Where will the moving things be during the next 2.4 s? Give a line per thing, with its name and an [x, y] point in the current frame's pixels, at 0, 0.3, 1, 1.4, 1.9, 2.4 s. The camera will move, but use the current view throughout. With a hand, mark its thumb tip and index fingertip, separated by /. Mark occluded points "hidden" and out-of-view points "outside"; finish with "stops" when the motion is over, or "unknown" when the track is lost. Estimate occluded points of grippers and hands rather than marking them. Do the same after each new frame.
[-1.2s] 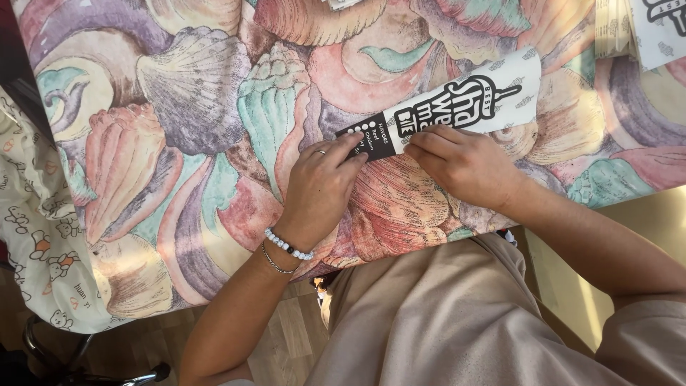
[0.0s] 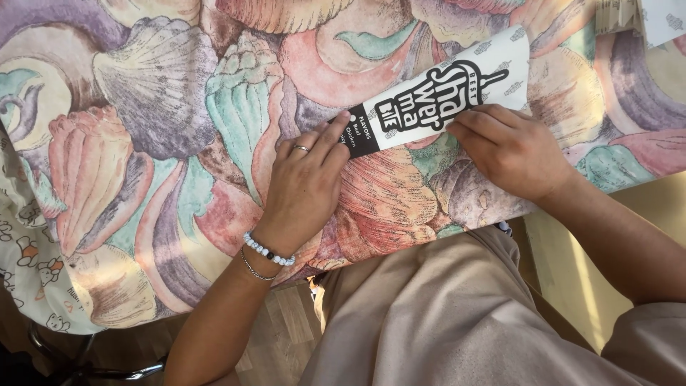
black and white shawarma paper wrapper: [434, 100] [434, 100] [438, 101] [432, 101] [436, 99] [461, 89]
left hand: [338, 162]/[341, 161] [339, 158]/[344, 156] [338, 171]/[379, 135] [337, 161]/[374, 134] [336, 164]/[374, 134] [353, 164]/[378, 142]
right hand: [460, 132]/[451, 125] [477, 126]/[469, 119] [441, 146]/[436, 144] [474, 132]/[464, 127] [478, 125]/[471, 123] [375, 123]/[379, 115]

